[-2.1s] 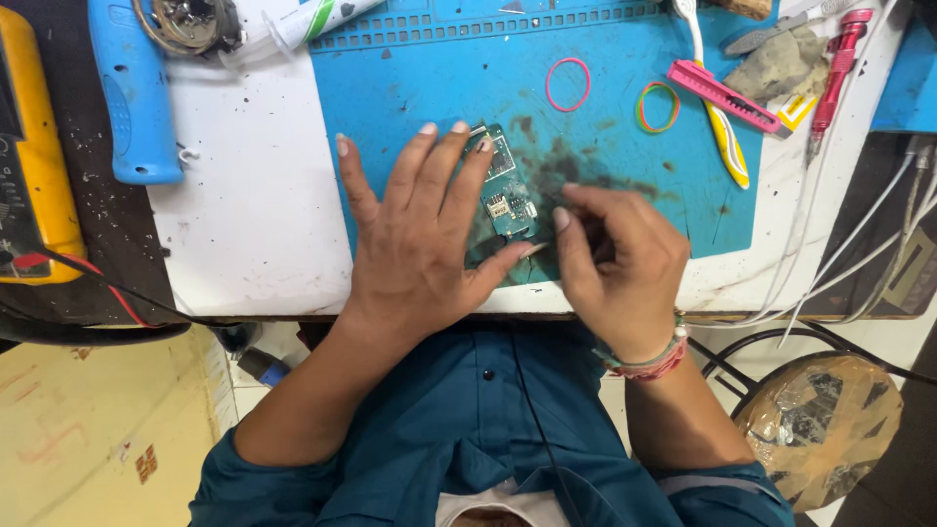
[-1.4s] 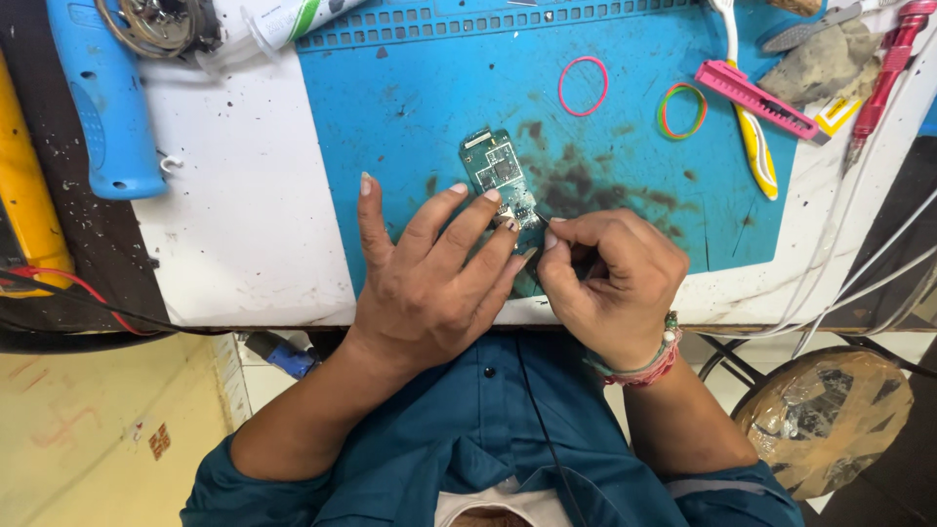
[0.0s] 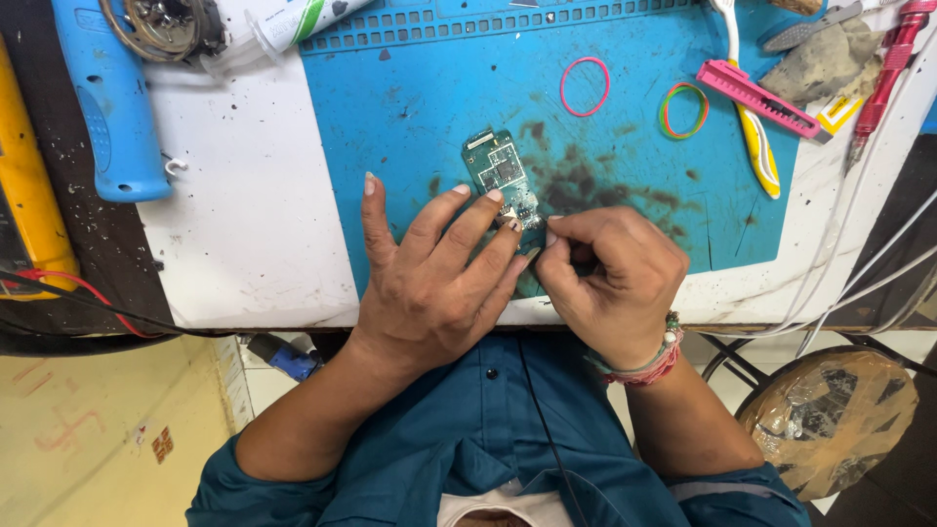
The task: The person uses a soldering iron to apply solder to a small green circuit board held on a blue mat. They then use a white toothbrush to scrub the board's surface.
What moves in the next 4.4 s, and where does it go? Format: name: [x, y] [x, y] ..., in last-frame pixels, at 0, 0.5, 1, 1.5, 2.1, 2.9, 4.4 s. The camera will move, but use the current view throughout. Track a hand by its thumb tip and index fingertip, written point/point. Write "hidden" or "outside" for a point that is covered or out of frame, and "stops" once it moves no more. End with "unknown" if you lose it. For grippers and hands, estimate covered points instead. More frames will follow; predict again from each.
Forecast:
small metal scalpel blade: [542, 218] [542, 216] [534, 220] [522, 225] stops
left hand: [518, 262]/[511, 225] [524, 265]/[489, 201] [500, 254]/[500, 189] [502, 254]/[491, 207] stops
right hand: [557, 230]/[562, 223] [557, 224]/[563, 217] [550, 233]/[551, 225] [540, 237]/[536, 229] [534, 234]/[531, 226] [535, 239]/[532, 228] [538, 231]/[534, 223]

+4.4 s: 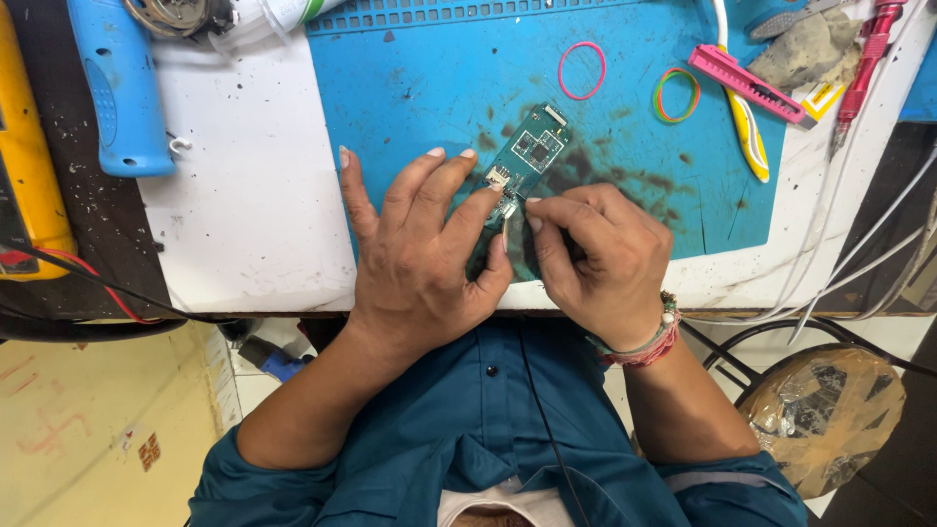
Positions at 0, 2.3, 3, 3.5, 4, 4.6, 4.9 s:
small green circuit board: [520, 167] [536, 211] [536, 211] [534, 187] stops
black soldering iron: hidden hidden [684, 282] [603, 306] [599, 301] stops
small metal scalpel blade: [523, 199] [617, 170] stops
right hand: [538, 214]/[535, 204] [560, 239]/[590, 250] [664, 270]/[683, 221] [573, 287]/[588, 267] stops

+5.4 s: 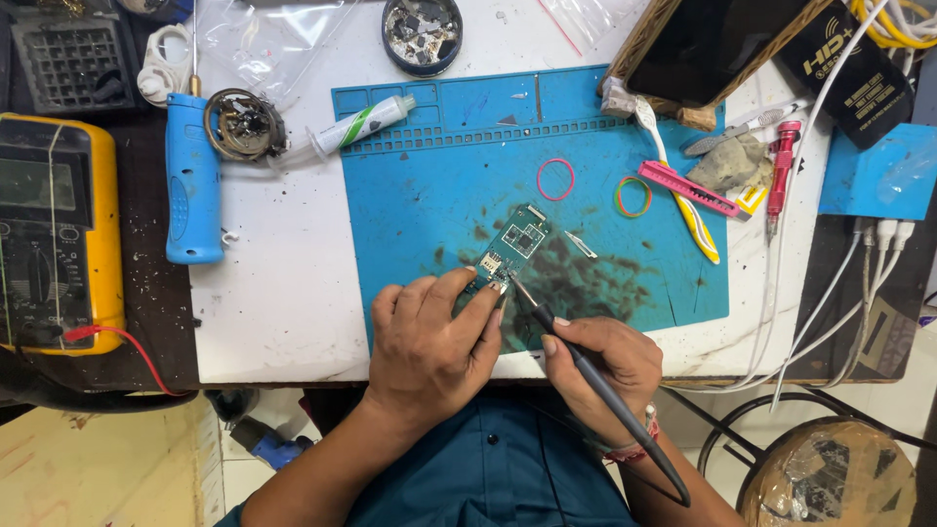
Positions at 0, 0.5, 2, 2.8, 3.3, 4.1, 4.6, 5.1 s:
black soldering iron: [571, 348] [570, 348] [569, 350] [568, 345] [570, 346] [514, 368] [469, 275] [478, 270]
right hand: [551, 339]/[560, 323] [550, 339]/[559, 324] [548, 337]/[558, 322] [549, 335]/[559, 320] [548, 338]/[556, 323] [500, 355]/[515, 329] outside [729, 431]/[745, 419]

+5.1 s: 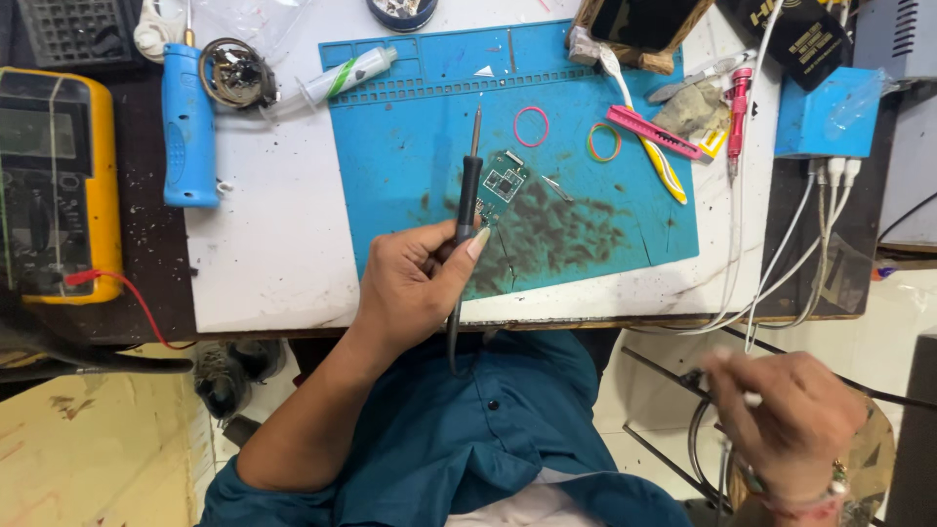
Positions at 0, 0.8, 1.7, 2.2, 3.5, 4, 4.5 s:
black soldering iron: [466, 220] [475, 225] [501, 243] [573, 271] [557, 304] stops
left hand: [475, 245]/[482, 233] [484, 250]/[483, 251] [504, 284]/[499, 256] [480, 264]/[460, 210] [481, 259]/[473, 201] [481, 261]/[473, 202] unknown
right hand: [708, 370]/[721, 358] [594, 396]/[589, 357] [526, 281]/[505, 248] [554, 270]/[570, 238] [533, 286]/[541, 273] stops

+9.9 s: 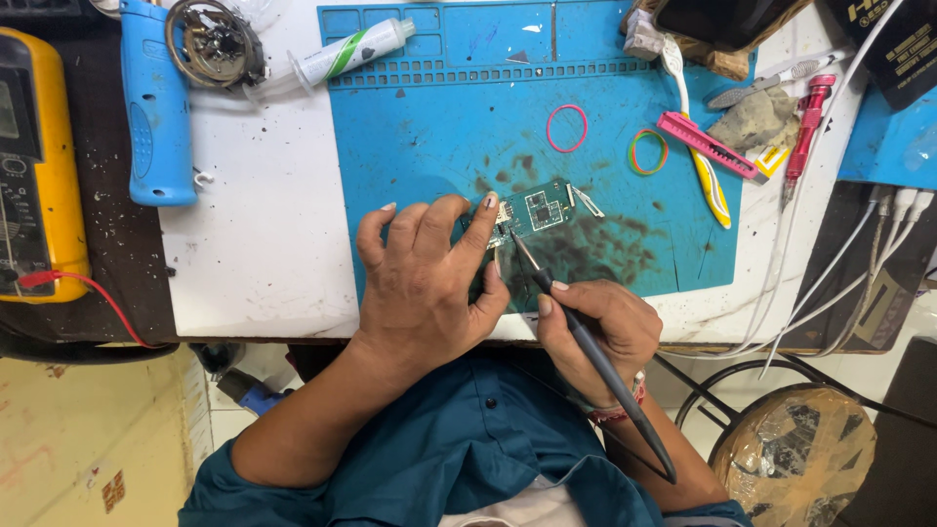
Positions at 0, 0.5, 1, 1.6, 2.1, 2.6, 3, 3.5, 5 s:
small green circuit board: [521, 217] [523, 216] [523, 216] [523, 216] [523, 215] [523, 215] [523, 229] [523, 247] [522, 252]
black soldering iron: [571, 318] [572, 318] [571, 318] [573, 317] [572, 317] [570, 319] [571, 319] [618, 320] [593, 324]
right hand: [545, 298]/[558, 288] [547, 298]/[559, 288] [547, 296]/[561, 287] [547, 297]/[560, 287] [546, 296]/[559, 287] [546, 297]/[559, 287] [550, 298]/[562, 288] [596, 305]/[610, 275] [556, 297]/[569, 285]

